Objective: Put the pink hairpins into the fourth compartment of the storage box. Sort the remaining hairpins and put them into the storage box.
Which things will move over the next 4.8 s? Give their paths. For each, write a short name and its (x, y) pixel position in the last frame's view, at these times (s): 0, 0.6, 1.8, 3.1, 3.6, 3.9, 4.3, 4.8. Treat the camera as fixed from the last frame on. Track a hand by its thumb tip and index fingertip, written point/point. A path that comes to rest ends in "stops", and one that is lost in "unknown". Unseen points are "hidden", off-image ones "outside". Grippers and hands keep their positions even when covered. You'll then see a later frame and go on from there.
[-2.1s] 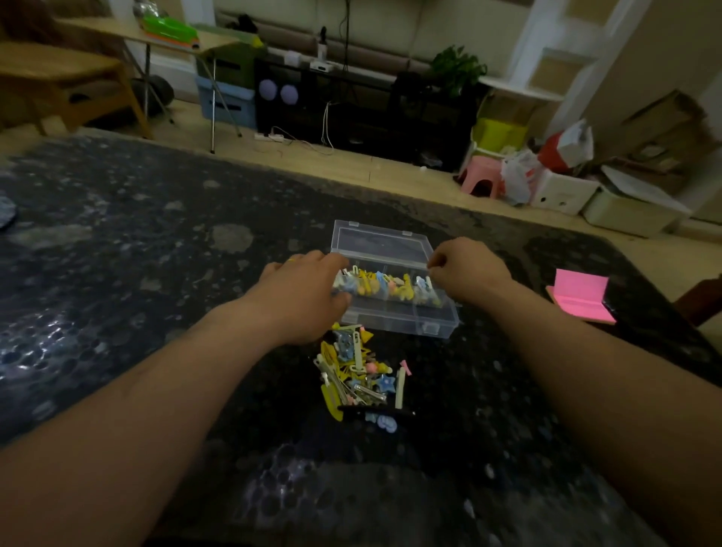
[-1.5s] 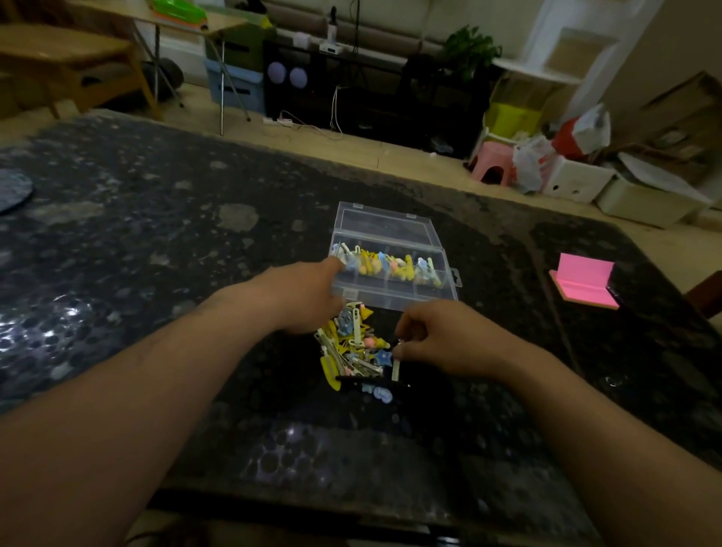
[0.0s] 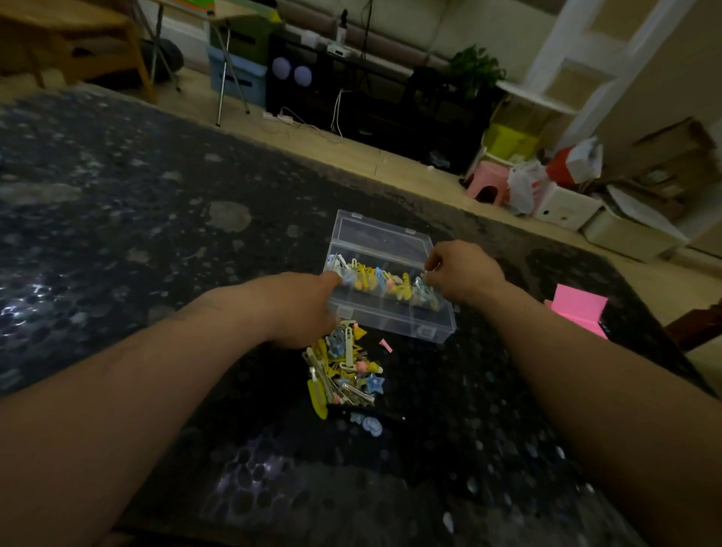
small pink hairpin: (386, 345) (399, 379) hidden hidden hidden hidden hidden hidden
small yellow and pink hairpin: (359, 332) (359, 332) (359, 332) hidden hidden (368, 338) (430, 260) (403, 273)
left hand: (340, 315)/(345, 276) (339, 326)/(343, 276) (338, 313)/(343, 276) (331, 314)/(332, 297) (336, 318)/(337, 299) (334, 312)/(346, 278) stops
right hand: (425, 275)/(428, 271) (396, 344)/(393, 341) (418, 273)/(418, 282) (354, 330)/(356, 333) (362, 338)/(364, 340) (367, 341)/(368, 333) (426, 260)/(429, 253) (403, 263)/(401, 270)

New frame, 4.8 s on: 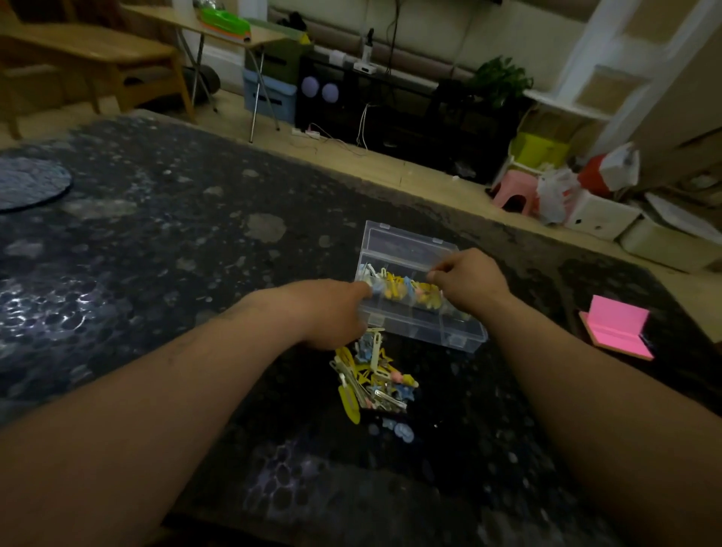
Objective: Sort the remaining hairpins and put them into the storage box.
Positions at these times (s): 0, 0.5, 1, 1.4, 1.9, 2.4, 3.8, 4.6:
cream clip with pink and yellow beads: (397, 377) (397, 377) (397, 377) (389, 376) (405, 353) (364, 290) (355, 304) (355, 304)
yellow star-outline hair clip: hidden hidden hidden hidden hidden (391, 351) (396, 353) (364, 303)
left hand: (367, 320)/(375, 287) (357, 312)/(361, 286) (339, 333)/(340, 317) (344, 336)/(347, 299) (357, 313)/(369, 285) (348, 300)/(357, 273) (344, 298)/(361, 297) (348, 298)/(358, 282)
right hand: (432, 273)/(430, 280) (420, 308)/(416, 313) (414, 364)/(408, 352) (392, 377)/(402, 372) (404, 363)/(414, 359) (367, 300)/(374, 307) (419, 354)/(424, 357) (368, 301)/(380, 308)

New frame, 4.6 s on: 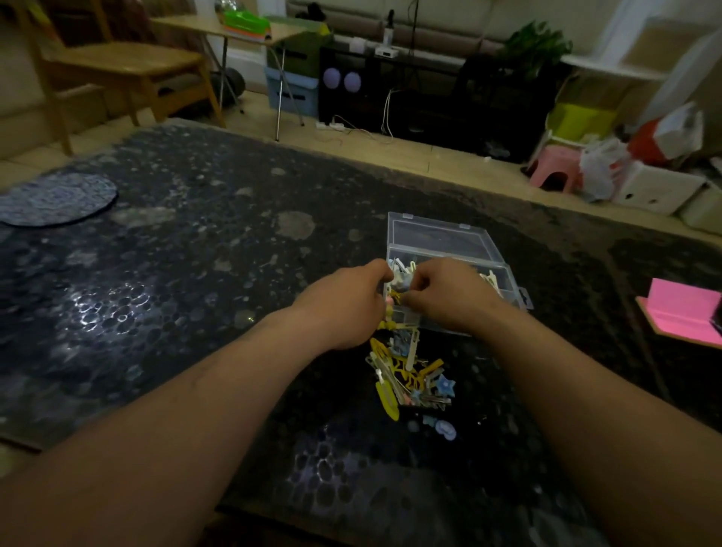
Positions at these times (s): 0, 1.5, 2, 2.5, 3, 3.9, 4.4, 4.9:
slim yellow hair clip: (429, 369) (455, 290) (397, 300) hidden hidden hidden hidden hidden
slim pale hair clip: hidden hidden (433, 376) (433, 376) (426, 373) (422, 286) (404, 294) hidden
left hand: (381, 292)/(390, 275) (384, 302)/(395, 276) (386, 301)/(393, 277) (391, 299)/(402, 289) (383, 300)/(394, 310) (388, 297)/(387, 277) stops
right hand: (401, 294)/(415, 301) (451, 296)/(443, 288) (407, 292)/(395, 297) (468, 295)/(450, 295) (435, 367)/(427, 365) (420, 284)/(423, 280) (409, 284)/(410, 290) (449, 329)/(446, 330)

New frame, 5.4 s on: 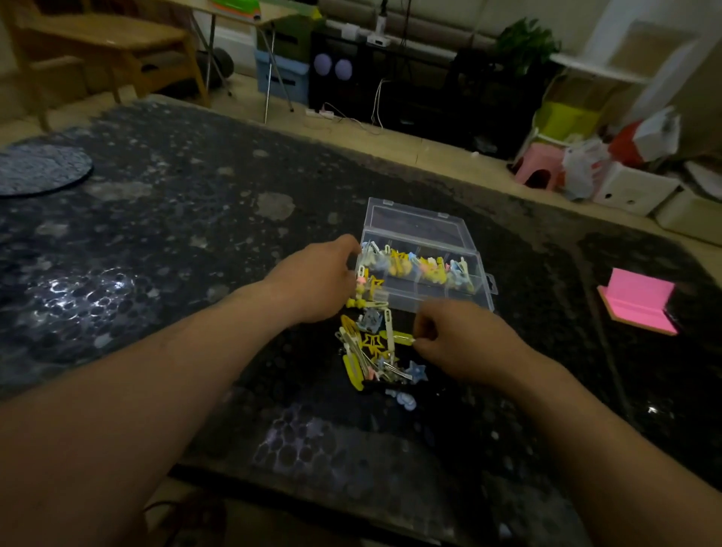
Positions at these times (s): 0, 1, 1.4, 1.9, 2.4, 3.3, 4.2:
yellow snap hair clip: (402, 338) (398, 270) (393, 286) stops
yellow oval hair clip: (353, 371) (353, 371) (353, 371) (353, 371) (351, 365) (388, 285) (412, 281)
left hand: (351, 271)/(357, 257) (354, 257)/(356, 245) (355, 258)/(356, 245) (352, 264)/(356, 251) (357, 270)/(356, 254) (344, 252)/(348, 240) (358, 276)/(355, 266)
right hand: (418, 339)/(421, 339) (406, 285)/(407, 286) (402, 282)/(415, 294) (359, 347)/(349, 325) (355, 375)/(344, 338) (386, 311)/(388, 307) (417, 283)/(427, 295)

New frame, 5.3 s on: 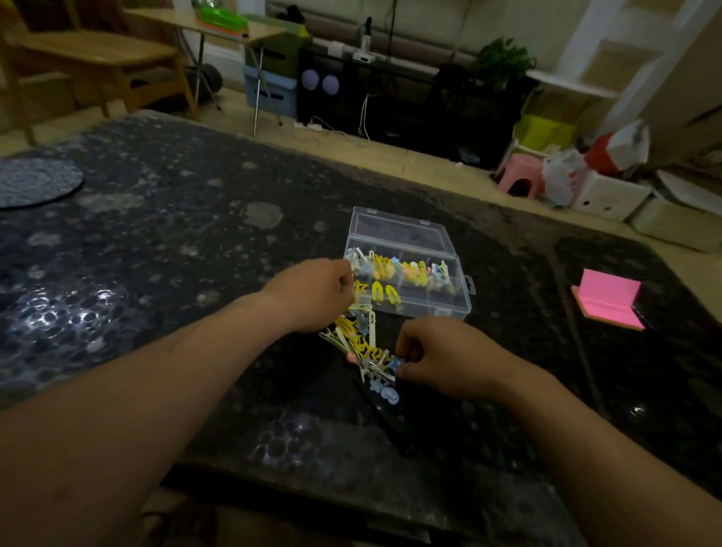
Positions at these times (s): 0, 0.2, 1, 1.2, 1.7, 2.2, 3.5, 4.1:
blue star hair clip: (396, 364) (394, 352) (363, 273) (358, 278) (363, 284) stops
pale blue decorated hair clip: hidden hidden hidden hidden (380, 374) (374, 360) (409, 288) (402, 295)
left hand: (351, 286)/(348, 292) (353, 286)/(349, 291) (349, 282)/(353, 247) (342, 278)/(346, 244) (349, 281)/(356, 260) (350, 282)/(355, 263) (351, 285)/(354, 266) (348, 285)/(352, 270)
right hand: (396, 369)/(400, 356) (397, 354)/(399, 346) (371, 269)/(378, 273) (364, 273)/(367, 281) (399, 298)/(399, 304) (373, 360)/(376, 353) (422, 278)/(418, 285) (344, 365)/(362, 353)

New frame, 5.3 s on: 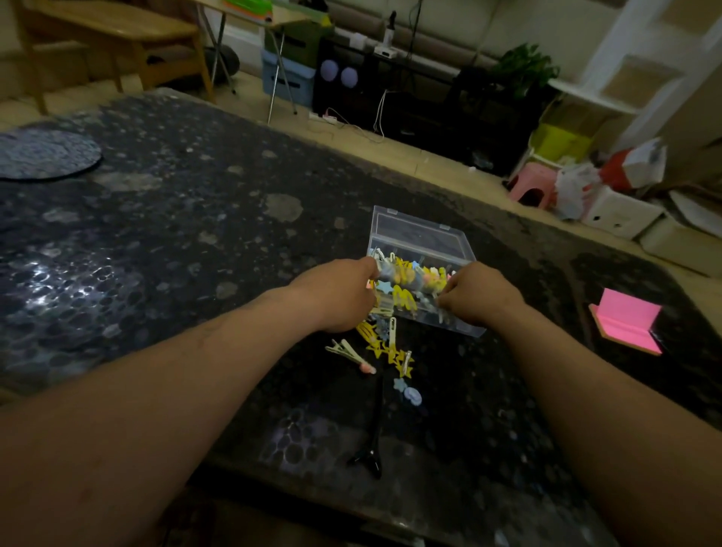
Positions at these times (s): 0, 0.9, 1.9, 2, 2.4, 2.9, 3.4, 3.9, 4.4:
cream clip with pink tip: (357, 358) (356, 356) (458, 313) (458, 313) (452, 310) (437, 308) stops
long cream alligator clip: (344, 354) (344, 354) (344, 354) (344, 354) (344, 354) (344, 354) (349, 350) (357, 336) (458, 278)
left hand: (369, 286)/(375, 269) (368, 284)/(371, 264) (369, 269)/(369, 252) (368, 268)/(368, 251) (373, 276)/(369, 263) (375, 284)/(372, 261) (370, 280)/(369, 264) (366, 265)/(366, 263) (374, 273)/(368, 264)
right hand: (439, 301)/(446, 307) (366, 353)/(372, 350) (458, 282)/(458, 284) (461, 283)/(461, 284) (443, 287)/(463, 311) (430, 272)/(441, 311) (349, 353)/(359, 349) (346, 336)/(357, 319) (446, 255)/(452, 259)

